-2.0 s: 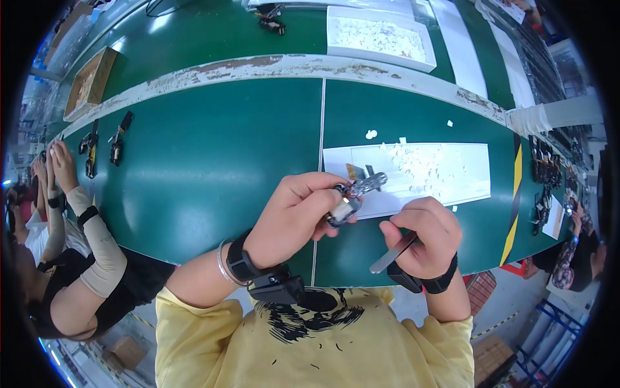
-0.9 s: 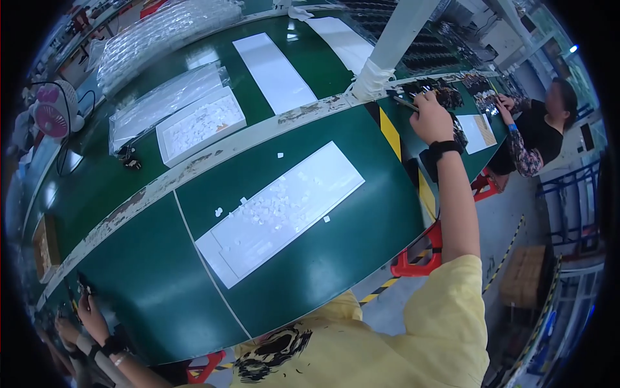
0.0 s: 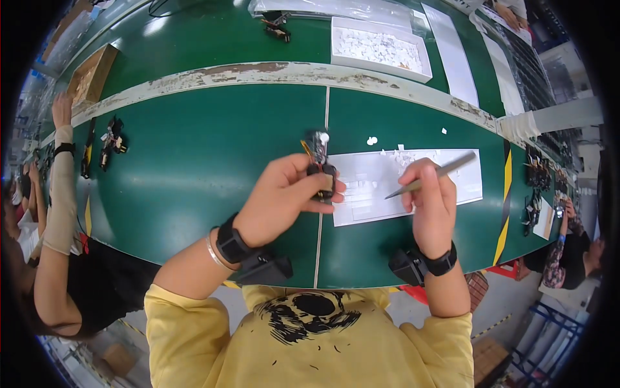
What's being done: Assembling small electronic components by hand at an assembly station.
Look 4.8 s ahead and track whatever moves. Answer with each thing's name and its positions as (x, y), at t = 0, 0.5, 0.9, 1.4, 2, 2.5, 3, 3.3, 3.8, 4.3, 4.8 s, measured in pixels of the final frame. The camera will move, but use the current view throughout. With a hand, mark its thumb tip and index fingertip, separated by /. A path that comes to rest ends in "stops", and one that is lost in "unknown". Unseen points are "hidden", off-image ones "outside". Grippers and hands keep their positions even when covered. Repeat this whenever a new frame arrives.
metal tweezers: (432, 175) (405, 188) (412, 213) (406, 223) (396, 227) (392, 227) (397, 226) (444, 200) (412, 216) (383, 235) (374, 236)
black watch case with circuit board: (321, 175) (319, 175) (354, 188) (359, 191) (357, 190) (357, 191) (358, 193) (359, 199) (353, 213) (347, 205) (350, 212)
small white square sticker: hidden hidden (353, 187) (350, 192) (348, 189) (346, 189) (349, 192) (389, 188) hidden hidden hidden
left hand: (326, 178)/(334, 177) (326, 176)/(333, 173) (343, 204)/(363, 170) (351, 209)/(369, 170) (351, 209)/(367, 169) (352, 208)/(366, 171) (352, 212)/(367, 172) (352, 209)/(368, 172) (355, 202)/(367, 217) (358, 210)/(363, 215) (358, 221)/(360, 222)
right hand: (416, 176)/(407, 179) (383, 189)/(390, 183) (389, 212)/(405, 205) (383, 221)/(399, 216) (377, 220)/(385, 216) (375, 220)/(381, 217) (381, 218)/(390, 216) (429, 197)/(432, 194) (376, 211)/(382, 199) (372, 210)/(374, 202) (376, 212)/(380, 211)

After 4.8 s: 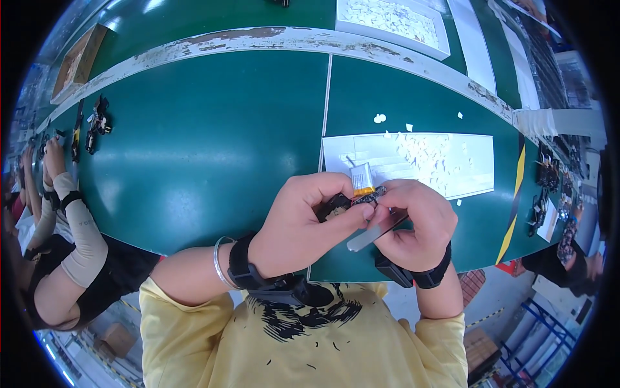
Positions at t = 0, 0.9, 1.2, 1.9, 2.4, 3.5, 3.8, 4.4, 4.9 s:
metal tweezers: (376, 231) (388, 233) (381, 227) (367, 252) (372, 244) (437, 233) (528, 178) (501, 181) (450, 188)
black watch case with circuit board: (351, 200) (367, 193) (367, 195) (366, 200) (368, 201) (345, 174) (145, 109) (108, 116) (108, 116)
black watch case with circuit board: hidden hidden hidden hidden hidden hidden hidden (503, 176) (311, 155)
left hand: (359, 211)/(361, 212) (358, 212)/(381, 174) (359, 216)/(385, 186) (355, 218)/(382, 193) (357, 217)/(384, 194) (311, 168)/(327, 171) (129, 113)/(136, 110) (276, 168)/(300, 163) (317, 152)/(331, 150)
right hand: (380, 202)/(385, 202) (379, 201)/(378, 194) (381, 202)/(381, 195) (378, 210)/(378, 201) (386, 209)/(381, 198) (435, 209)/(449, 209) (524, 180)/(530, 180) (504, 179)/(510, 168) (425, 188)/(411, 178)

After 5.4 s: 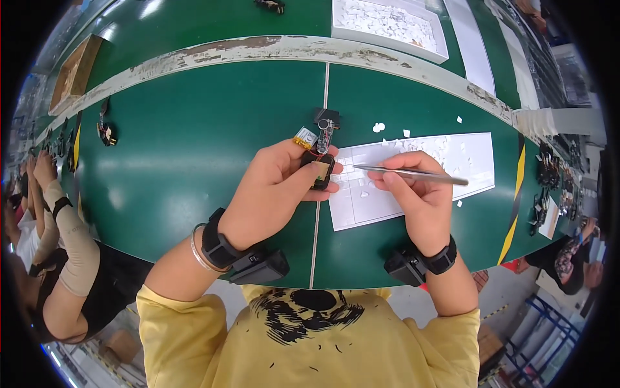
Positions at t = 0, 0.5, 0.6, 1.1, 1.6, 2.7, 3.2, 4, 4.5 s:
metal tweezers: (411, 174) (422, 218) (420, 220) (419, 226) (414, 233) (405, 235) (410, 216) (395, 252) hidden
black watch case with circuit board: (318, 163) (359, 181) (361, 184) (365, 189) (365, 188) (364, 189) (361, 220) (347, 206) (345, 207)
left hand: (320, 164)/(333, 153) (342, 199)/(371, 161) (344, 201)/(374, 161) (347, 205)/(376, 169) (349, 204)/(376, 170) (349, 203)/(377, 176) (358, 205)/(380, 204) (361, 199)/(368, 203) (365, 217)/(369, 210)
right hand: (390, 176)/(391, 166) (401, 216)/(410, 207) (400, 218)/(411, 209) (396, 220)/(402, 215) (393, 223)/(398, 217) (387, 221)/(392, 215) (392, 192)/(380, 171) (380, 210)/(381, 202) (406, 203)/(408, 199)

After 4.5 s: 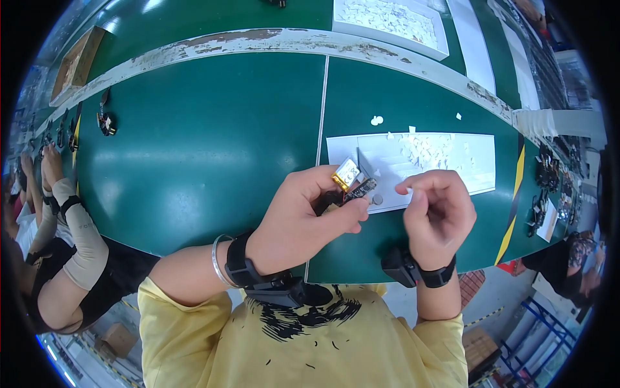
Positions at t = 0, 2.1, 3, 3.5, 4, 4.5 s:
metal tweezers: hidden hidden (458, 163) (428, 157) (422, 148) (416, 138)
black watch case with circuit board: (342, 196) (109, 111) hidden hidden hidden hidden
black watch case with circuit board: hidden hidden (316, 153) (319, 132) (328, 91) (346, 103)
left hand: (362, 207)/(367, 200) (113, 118)/(113, 110) (313, 142)/(340, 141) (321, 120)/(341, 123) (326, 85)/(337, 100) (335, 106)/(348, 114)
right hand: (404, 195)/(406, 190) (538, 179)/(543, 178) (447, 155)/(419, 160) (401, 159)/(408, 144) (399, 137)/(402, 131) (392, 133)/(399, 131)

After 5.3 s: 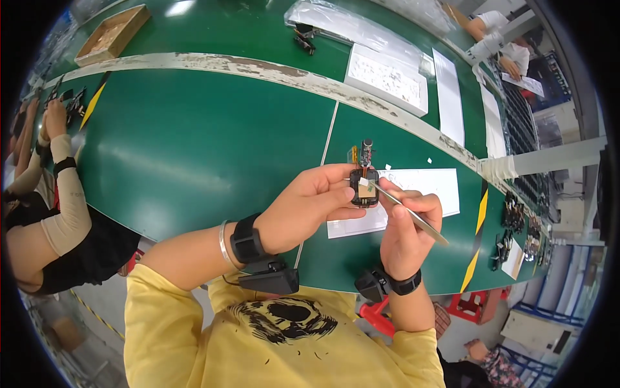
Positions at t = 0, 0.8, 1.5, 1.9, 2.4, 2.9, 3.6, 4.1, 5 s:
metal tweezers: (411, 213) (394, 229) (412, 223) (407, 212) (402, 247) (396, 248) (393, 238) (372, 253) (498, 241)
black watch case with circuit board: (364, 182) (366, 189) (370, 191) (361, 211) (347, 193) (345, 195) (357, 202) (360, 197) (171, 115)
small white square sticker: (364, 181) (356, 192) (363, 209) hidden hidden hidden hidden hidden hidden
left hand: (355, 185)/(371, 172) (351, 207)/(369, 179) (355, 209)/(373, 180) (358, 213)/(371, 203) (350, 197)/(357, 204) (352, 212)/(358, 206) (350, 218)/(361, 207) (348, 222)/(366, 202) (156, 112)/(163, 117)
right hand: (397, 205)/(406, 201) (379, 221)/(393, 218) (398, 224)/(411, 221) (388, 198)/(382, 179) (369, 221)/(371, 213) (368, 211)/(375, 199) (361, 219)/(363, 209) (362, 213)/(362, 207) (491, 245)/(499, 243)

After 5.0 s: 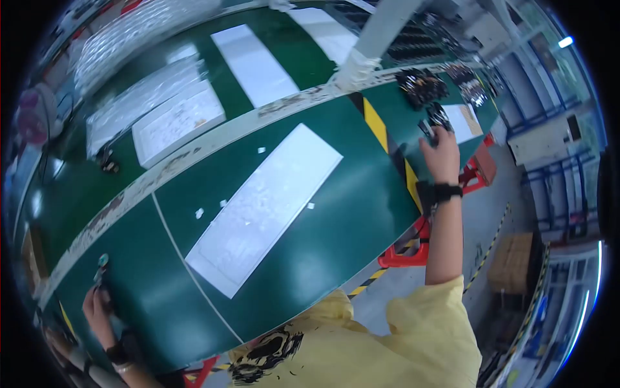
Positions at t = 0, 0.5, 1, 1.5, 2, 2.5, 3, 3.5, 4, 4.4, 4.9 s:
metal tweezers: (426, 133) (358, 203) (212, 324) (240, 331) (232, 213) (235, 250) (234, 261) (240, 274) (261, 221) (231, 225) (239, 259)
black watch case with circuit board: (102, 286) (77, 297) stops
black watch case with circuit board: hidden (396, 137) (202, 263) (199, 275) (186, 256) (200, 256) (200, 260) (200, 259) (213, 271) (214, 277) (204, 274)
left hand: (95, 292)/(101, 289) (120, 287)/(119, 267) (193, 275)/(222, 257) (196, 277)/(218, 267) (183, 256)/(192, 242) (195, 271)/(204, 240) (199, 276)/(199, 242) (197, 275)/(198, 240) (204, 274)/(210, 242) (210, 269)/(225, 264) (204, 268)/(212, 258)
right hand: (422, 143)/(429, 133) (395, 143)/(400, 131) (229, 301)/(202, 290) (245, 294)/(214, 296) (222, 220)/(221, 217) (225, 255)/(227, 244) (226, 268)/(219, 261) (227, 275)/(220, 275) (234, 225)/(228, 226) (219, 261)/(218, 250) (223, 265)/(217, 259)

